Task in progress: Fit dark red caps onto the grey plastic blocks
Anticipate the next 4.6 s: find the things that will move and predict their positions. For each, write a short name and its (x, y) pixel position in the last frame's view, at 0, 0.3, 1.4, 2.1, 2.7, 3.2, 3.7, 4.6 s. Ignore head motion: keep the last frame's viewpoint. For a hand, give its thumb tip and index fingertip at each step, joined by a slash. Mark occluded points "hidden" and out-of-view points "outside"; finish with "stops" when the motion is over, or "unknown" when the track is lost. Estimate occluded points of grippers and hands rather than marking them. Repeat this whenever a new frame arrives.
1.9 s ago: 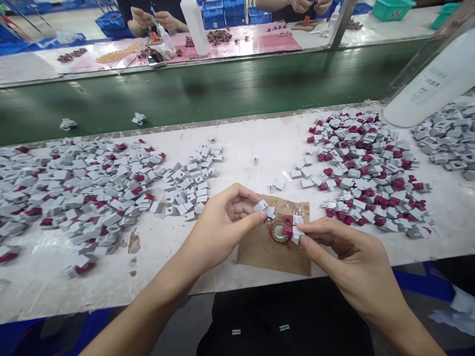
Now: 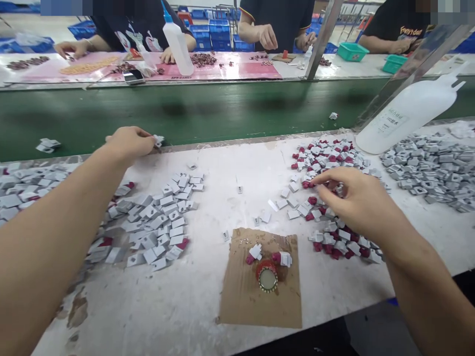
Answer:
grey block with dark red cap: (158, 140) (77, 169) stops
grey block with dark red cap: (308, 184) (315, 200) (332, 235) (286, 299) (284, 306) (305, 261) (300, 283) hidden
grey block with dark red cap: (333, 116) (333, 116) (333, 116) (333, 116) (333, 116) (333, 116) (333, 116) (249, 125)
small grey plastic block: hidden hidden hidden (221, 232) (233, 262) (279, 241) (281, 248) hidden
left hand: (179, 137)/(153, 141) (228, 159)/(228, 149) (322, 239)/(334, 220) (217, 234)/(218, 229) (234, 266)/(236, 262) (292, 250)/(293, 236) (299, 264)/(299, 254) unknown
right hand: (316, 189)/(309, 190) (317, 202)/(307, 199) (334, 242)/(323, 223) (296, 290)/(291, 294) (297, 287)/(293, 291) (306, 244)/(312, 238) (298, 256)/(299, 250) (244, 129)/(241, 125)

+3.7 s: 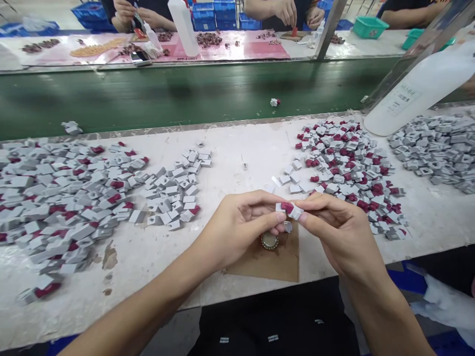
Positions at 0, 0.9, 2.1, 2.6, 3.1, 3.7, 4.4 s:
grey block with dark red cap: (292, 211) hidden (62, 115) stops
grey block with dark red cap: (275, 102) (253, 103) (283, 236) (287, 228) (319, 195) (302, 200) (248, 110)
small grey plastic block: hidden hidden (222, 212) (245, 209) (285, 201) (282, 207) hidden
right hand: (295, 213)/(296, 208) (248, 110)/(246, 105) (296, 247)/(292, 245) (295, 234)/(295, 231) (318, 200)/(322, 200) (299, 212)/(303, 209) (253, 121)/(260, 128)

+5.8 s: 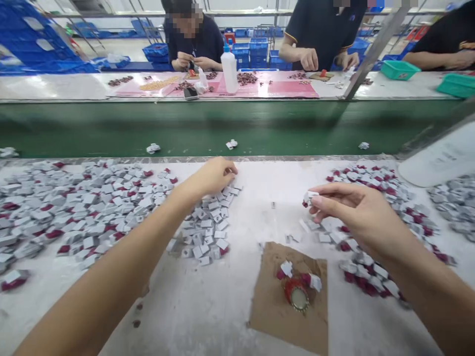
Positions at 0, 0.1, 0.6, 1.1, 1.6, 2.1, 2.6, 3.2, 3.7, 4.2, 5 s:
grey block with dark red cap: (310, 200) (317, 209) (360, 288) (339, 322) (330, 324) (342, 318) (351, 307) (353, 318) (269, 157) (251, 162) (251, 162)
grey block with dark red cap: (364, 145) (364, 145) (364, 145) (364, 145) (364, 145) (364, 145) (364, 145) (364, 145) (288, 147) (312, 166) (338, 311)
small grey plastic block: hidden hidden hidden (259, 254) (280, 269) (284, 266) (312, 280) (318, 285) hidden hidden hidden
left hand: (230, 177)/(234, 177) (232, 176)/(234, 177) (255, 194)/(251, 188) (257, 260)/(262, 253) (287, 272)/(283, 256) (296, 277)/(291, 262) (329, 291)/(319, 276) (333, 301)/(329, 290) (263, 157)/(262, 155) (243, 184)/(244, 181) (253, 227)/(259, 228)
right hand: (305, 197)/(305, 193) (323, 205)/(316, 198) (347, 269)/(339, 251) (337, 316)/(335, 309) (330, 320)/(330, 325) (335, 308)/(335, 307) (343, 287)/(347, 291) (334, 296)/(342, 300) (291, 151)/(284, 141) (307, 172)/(308, 167) (345, 315)/(337, 300)

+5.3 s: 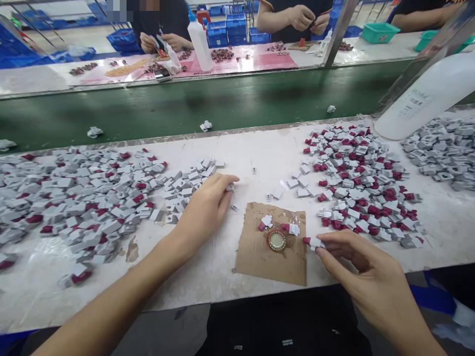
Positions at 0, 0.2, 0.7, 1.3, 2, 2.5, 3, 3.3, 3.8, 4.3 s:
grey block with dark red cap: (312, 242) (310, 240) (287, 239) (305, 215) (287, 204) (252, 109) (227, 109) stops
grey block with dark red cap: (331, 109) (331, 109) (331, 109) (331, 109) (331, 109) (281, 110) (291, 132) (318, 191) (314, 234) (294, 243)
small grey plastic block: (231, 186) (233, 186) (249, 204) (278, 210) (281, 209) hidden hidden hidden hidden hidden
small grey plastic block: hidden hidden hidden hidden hidden hidden (217, 156) (228, 163) (243, 199) (242, 205)
left hand: (231, 191)/(240, 188) (235, 190)/(239, 186) (258, 209)/(255, 201) (290, 218)/(284, 208) (294, 214)/(292, 209) (251, 119)/(251, 118) (221, 158)/(226, 152) (229, 165)/(233, 164) (249, 193)/(242, 188) (248, 203)/(248, 201)
right hand: (319, 246)/(316, 239) (314, 241)/(307, 230) (298, 246)/(294, 240) (312, 216)/(310, 210) (296, 211)/(290, 207) (277, 112)/(270, 105) (287, 132)/(287, 131) (320, 191)/(316, 182) (320, 232)/(317, 218) (304, 249)/(301, 247)

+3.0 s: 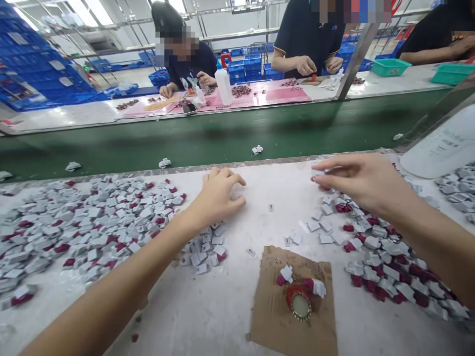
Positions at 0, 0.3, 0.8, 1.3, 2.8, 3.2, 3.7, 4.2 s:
grey block with dark red cap: (317, 175) (359, 260) (363, 325) (334, 328) (334, 316) (327, 323) (292, 184) hidden
grey block with dark red cap: (399, 136) (399, 136) (399, 136) (399, 136) (399, 136) (399, 136) (399, 136) (310, 142)
small grey plastic block: (237, 190) (250, 202) (268, 251) (265, 256) (308, 289) (309, 301) hidden hidden
left hand: (241, 192)/(246, 185) (250, 205)/(254, 202) (275, 248)/(265, 235) (273, 256)/(271, 249) (324, 303)/(321, 290) (327, 314)/(328, 306) (291, 185)/(294, 184) unknown
right hand: (312, 174)/(311, 171) (360, 257)/(351, 240) (362, 307)/(356, 286) (340, 325)/(337, 323) (340, 296)/(339, 292) (331, 305)/(333, 304) (321, 179)/(315, 169) (307, 143)/(307, 144)

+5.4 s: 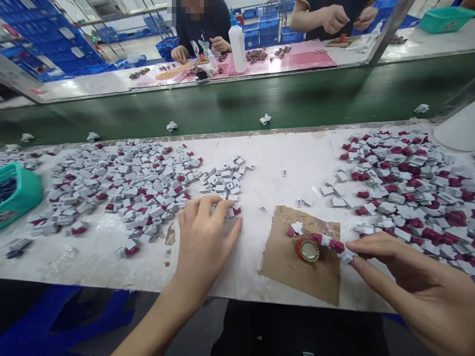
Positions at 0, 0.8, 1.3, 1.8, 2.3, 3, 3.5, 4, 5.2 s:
grey block with dark red cap: (343, 251) (346, 250) (349, 238) (350, 249) (327, 254) (344, 245) (366, 214) (349, 213) (303, 113)
grey block with dark red cap: (235, 211) (250, 209) (261, 123) (256, 124) stops
grey block with dark red cap: (422, 109) (422, 109) (422, 109) (422, 109) (422, 109) (422, 109) (422, 109) (422, 109) (335, 108)
small grey plastic block: hidden hidden hidden (251, 167) (252, 179) (253, 201) (320, 203) (326, 207) hidden
left hand: (232, 214)/(236, 206) (244, 213)/(252, 211) (258, 129)/(264, 125) (249, 171)/(254, 170) (260, 204)/(262, 204) (256, 200)/(257, 203) (336, 210)/(322, 201) (341, 216)/(335, 210) (301, 121)/(302, 110)
right hand: (353, 262)/(348, 250) (354, 259)/(349, 252) (356, 248)/(354, 237) (358, 261)/(356, 245) (337, 263)/(331, 263) (346, 250)/(344, 247) (364, 217)/(366, 213) (351, 217)/(351, 210) (328, 112)/(332, 104)

